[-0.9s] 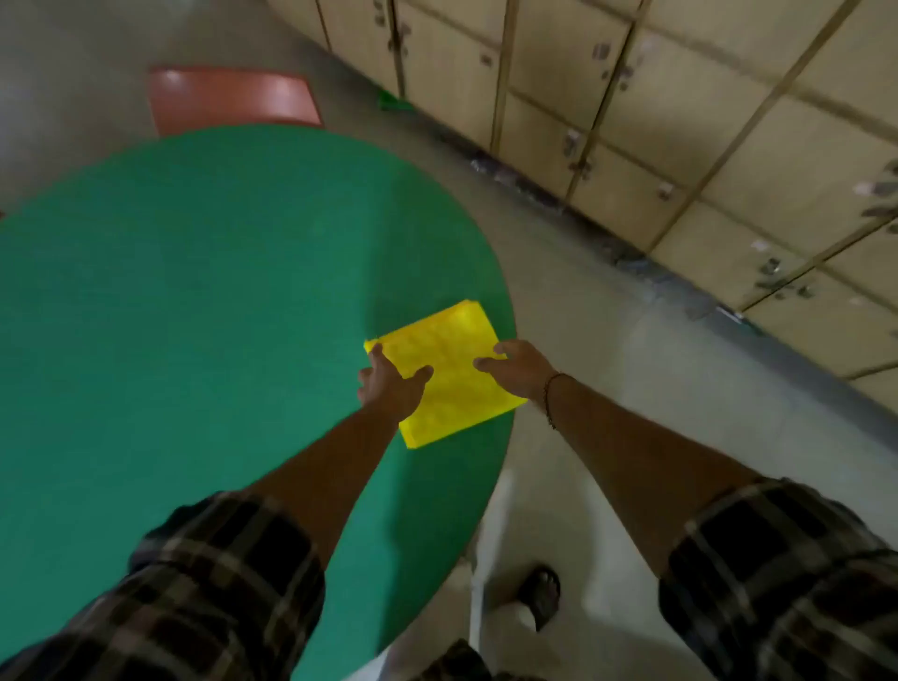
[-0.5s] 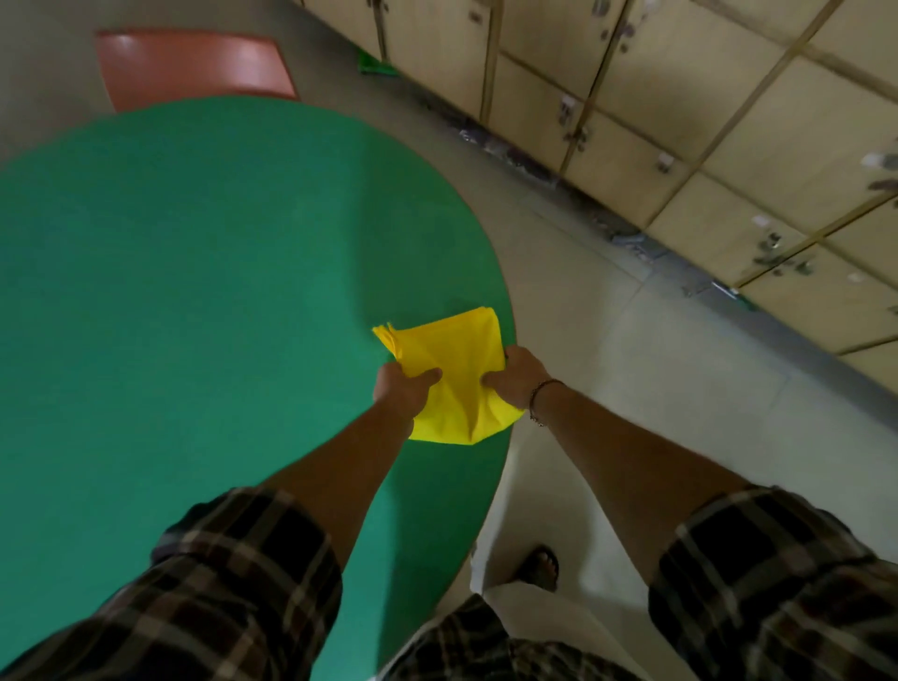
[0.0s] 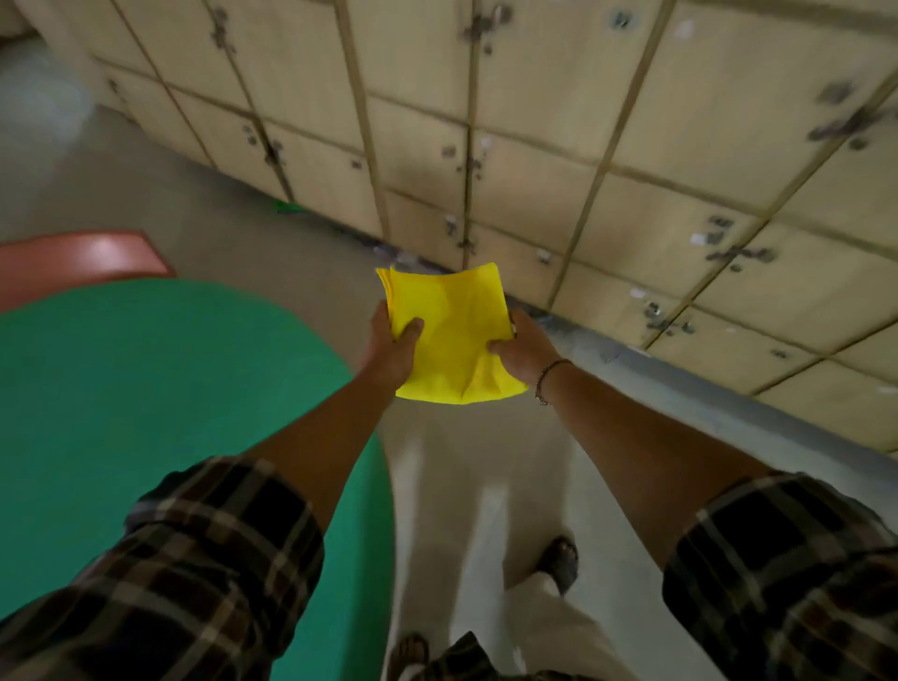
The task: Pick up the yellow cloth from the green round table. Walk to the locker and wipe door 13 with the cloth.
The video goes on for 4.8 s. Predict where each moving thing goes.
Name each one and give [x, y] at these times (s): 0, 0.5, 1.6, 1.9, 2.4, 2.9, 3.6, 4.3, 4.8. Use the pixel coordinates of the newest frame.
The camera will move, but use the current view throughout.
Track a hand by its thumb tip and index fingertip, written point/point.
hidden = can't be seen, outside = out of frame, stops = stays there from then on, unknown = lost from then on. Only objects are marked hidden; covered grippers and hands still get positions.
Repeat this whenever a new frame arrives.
yellow cloth: [450, 336] outside outside outside outside outside outside outside outside
left hand: [434, 304]/[407, 285] outside outside outside outside outside outside outside outside
right hand: [506, 332]/[512, 311] outside outside outside outside outside outside outside outside

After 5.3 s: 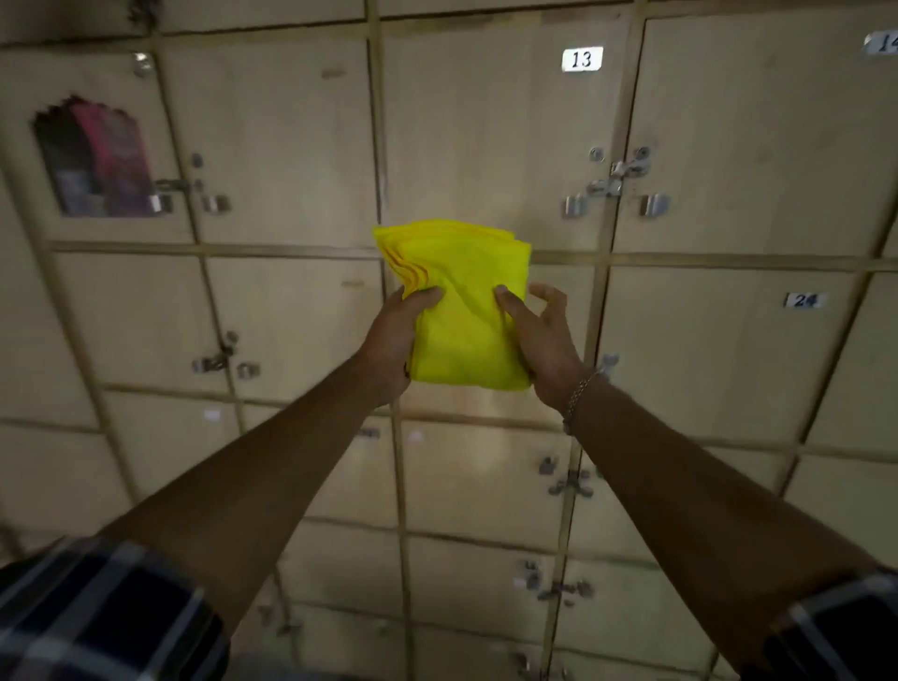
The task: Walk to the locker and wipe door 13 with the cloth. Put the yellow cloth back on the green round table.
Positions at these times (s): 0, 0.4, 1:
yellow cloth: [462, 303] outside hidden
left hand: [444, 288]/[451, 270] outside/[167, 654] unknown
right hand: [502, 285]/[519, 286] [301, 599]/[307, 583] unknown

